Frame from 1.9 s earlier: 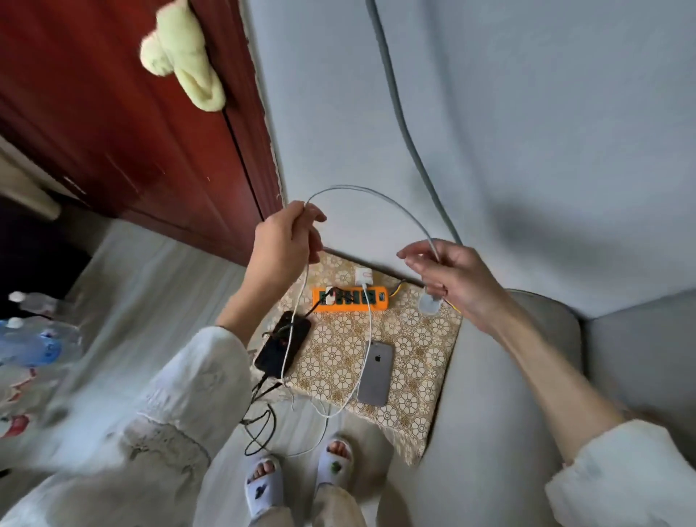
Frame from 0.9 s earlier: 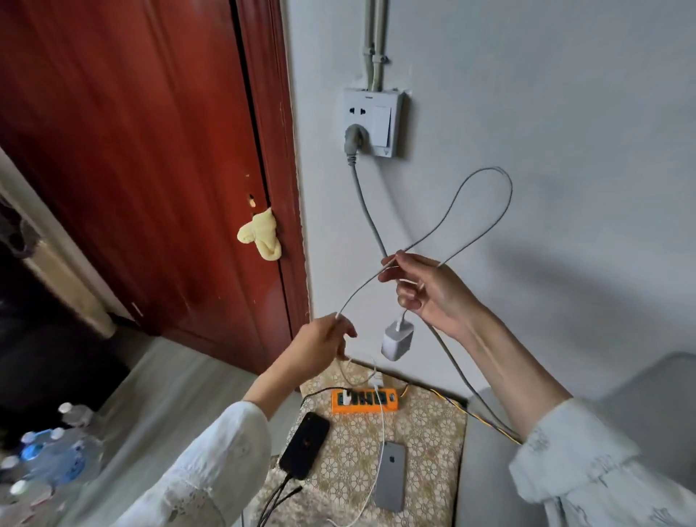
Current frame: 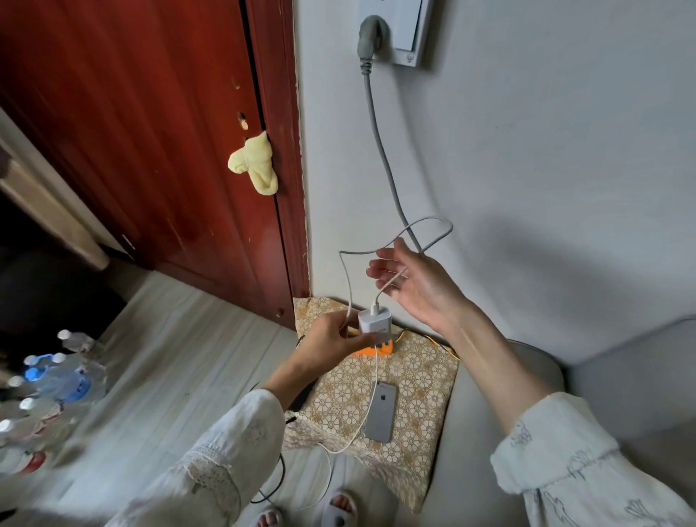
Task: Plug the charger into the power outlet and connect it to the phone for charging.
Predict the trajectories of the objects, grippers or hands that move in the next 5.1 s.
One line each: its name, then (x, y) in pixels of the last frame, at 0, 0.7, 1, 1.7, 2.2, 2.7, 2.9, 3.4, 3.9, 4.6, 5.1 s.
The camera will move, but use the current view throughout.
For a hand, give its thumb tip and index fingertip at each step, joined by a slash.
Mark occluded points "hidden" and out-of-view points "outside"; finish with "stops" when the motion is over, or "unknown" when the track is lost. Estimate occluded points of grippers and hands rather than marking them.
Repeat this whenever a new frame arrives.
white charger plug: (375, 325) (368, 339) (378, 328) (366, 335) (366, 335) (376, 336) (376, 338) (381, 342) (377, 342) (361, 336) (358, 336)
white charging cable: (346, 253) (346, 253) (326, 286) (305, 308) (335, 321) (302, 346) (305, 336) (344, 333) (342, 320) (310, 353) (277, 352)
black charging cable: (277, 478) (277, 478) (277, 478) (318, 304) (340, 315) (341, 326) (348, 322) (351, 334) (347, 325) (303, 332) (281, 372)
left hand: (380, 336)/(377, 326) (359, 346)/(353, 343) (307, 339)/(312, 326) (309, 308)/(311, 308) (348, 316)/(346, 323) (338, 332)/(337, 327) (345, 329)/(342, 313) (360, 339)/(361, 340) (350, 333)/(355, 324) (298, 317)/(314, 325) (280, 357)/(282, 353)
right hand: (391, 243)/(375, 258) (360, 345)/(363, 340) (378, 336)/(376, 317) (369, 342)/(366, 325) (366, 339)/(368, 332) (376, 339)/(377, 325) (376, 341)/(381, 326) (380, 343)/(384, 330) (376, 342)/(379, 331) (362, 339)/(362, 325) (360, 342)/(356, 326)

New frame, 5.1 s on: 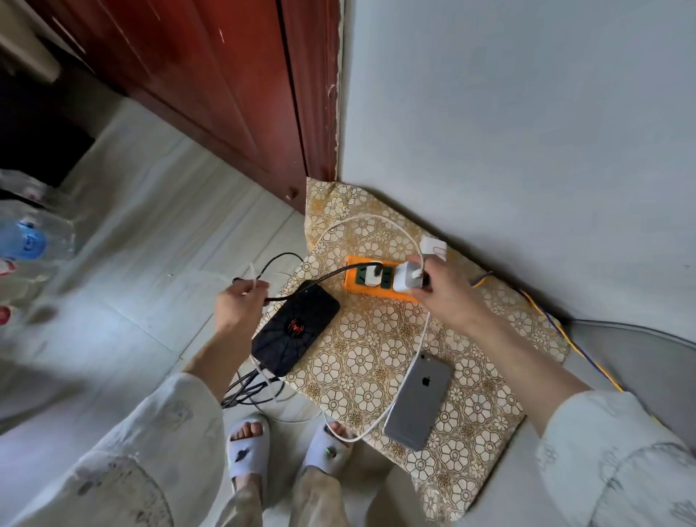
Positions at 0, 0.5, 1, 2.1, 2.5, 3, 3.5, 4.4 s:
white charging cable: (256, 280) (234, 282) (236, 330) (227, 498) (240, 391) (238, 366) (245, 360) (224, 387)
silver iPhone: (419, 401) (419, 401) (419, 401) (419, 401) (419, 401) (419, 395) (423, 413) (325, 456)
black charging cable: (272, 296) (270, 276) stops
left hand: (262, 289)/(266, 280) (229, 297)/(243, 304) (233, 336)/(254, 330) (256, 461)/(264, 468) (284, 410)/(305, 415) (231, 392)/(252, 388) (229, 374)/(250, 382) (235, 476)/(255, 459)
right hand: (409, 289)/(407, 257) (396, 292)/(403, 260) (382, 334)/(400, 309) outside/(278, 512) (338, 501)/(332, 478) (401, 394)/(449, 392) (389, 404)/(450, 407) (334, 422)/(318, 424)

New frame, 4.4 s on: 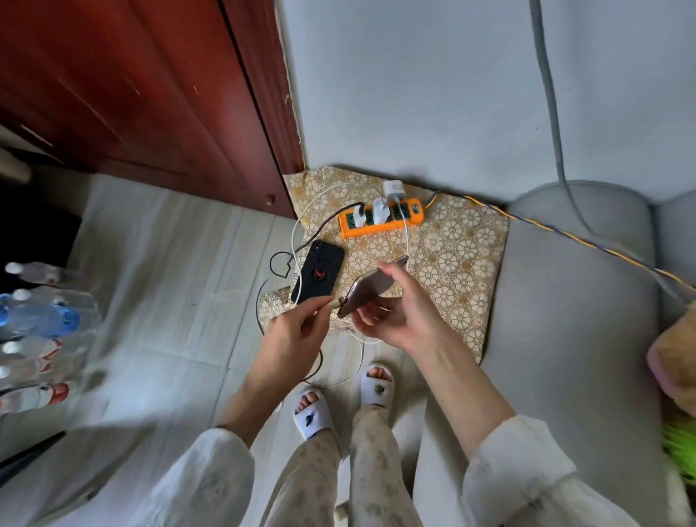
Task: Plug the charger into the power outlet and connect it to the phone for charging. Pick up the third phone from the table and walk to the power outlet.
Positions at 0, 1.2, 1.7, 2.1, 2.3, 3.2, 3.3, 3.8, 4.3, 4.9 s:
white charging cable: (297, 293) (277, 319) (247, 346) (217, 355) (221, 361) (225, 425) stops
silver iPhone: (371, 287) (369, 289) (367, 279) (354, 281) (345, 281) hidden hidden hidden hidden hidden
left hand: (329, 306)/(335, 301) (326, 306)/(326, 312) (265, 360)/(271, 357) (231, 371)/(235, 370) (246, 380)/(252, 361) outside unknown
right hand: (369, 264)/(361, 287) (355, 277)/(362, 291) (347, 282)/(368, 283) (337, 281)/(366, 279) (342, 289)/(354, 287) outside unknown

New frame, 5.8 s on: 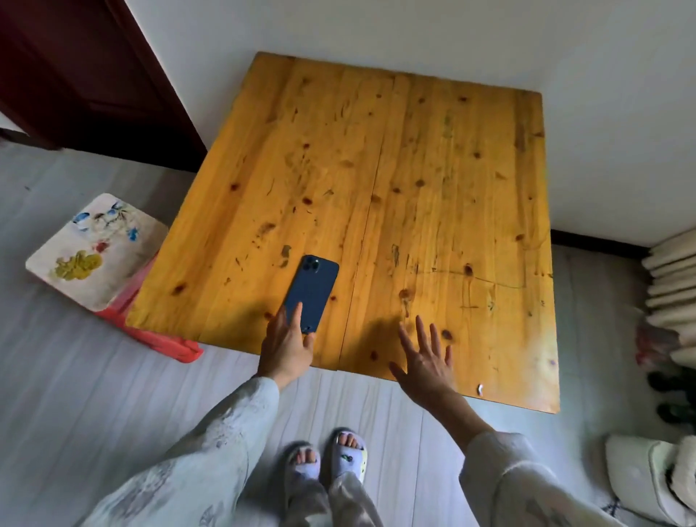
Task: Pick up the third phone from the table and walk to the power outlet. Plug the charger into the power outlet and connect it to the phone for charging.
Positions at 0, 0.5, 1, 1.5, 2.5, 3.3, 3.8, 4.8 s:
dark blue iPhone: (310, 293) (312, 296) (343, 361) outside hidden hidden hidden hidden
left hand: (311, 329)/(295, 298) (325, 316)/(292, 276) (337, 360)/(337, 342) outside unknown
right hand: (387, 360)/(400, 318) (391, 364)/(403, 319) (412, 406)/(433, 382) outside unknown

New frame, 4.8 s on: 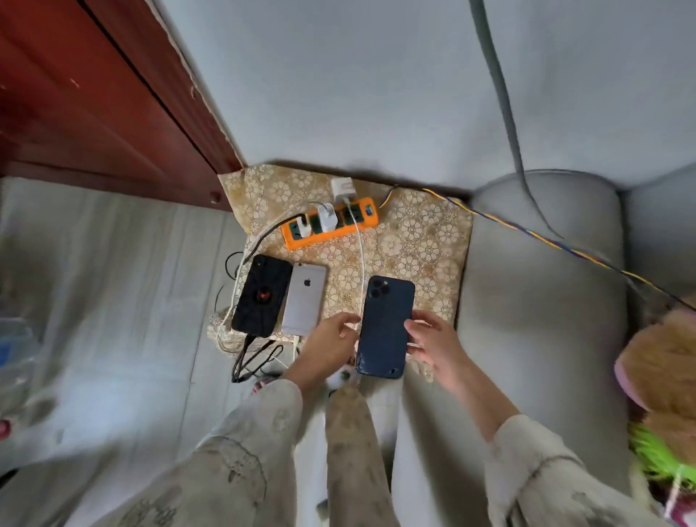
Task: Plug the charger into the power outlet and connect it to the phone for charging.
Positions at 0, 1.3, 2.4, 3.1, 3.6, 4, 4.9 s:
dark blue iPhone: (385, 327) (383, 305) stops
white charger plug with red marking: (343, 189) (336, 186) (353, 205) (347, 208) (347, 213) stops
white charging cable: (362, 288) (362, 288) (377, 327) (378, 327) (380, 327) (381, 327) (378, 314)
left hand: (352, 328)/(361, 314) (311, 321)/(303, 266) (312, 322)/(301, 267) (312, 322)/(302, 266) (313, 322)/(300, 267) (312, 322)/(300, 267) (310, 316)/(303, 267)
right hand: (405, 325)/(402, 318) (334, 192)/(351, 188) (357, 204)/(351, 194) (342, 211)/(352, 207) (340, 212)/(345, 207) (344, 214)/(354, 209) (348, 250)/(353, 256)

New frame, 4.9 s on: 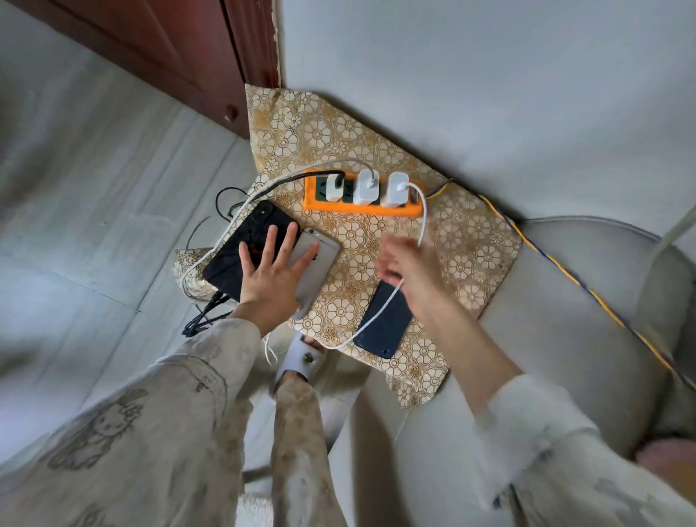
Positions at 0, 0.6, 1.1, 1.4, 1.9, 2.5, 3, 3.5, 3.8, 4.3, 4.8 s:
white charging cable: (375, 315) (344, 367) outside outside hidden hidden hidden hidden hidden hidden hidden
left hand: (302, 295)/(314, 236) (318, 411)/(326, 378) outside unknown
right hand: (381, 237)/(382, 246) (365, 352)/(351, 348) outside outside unknown

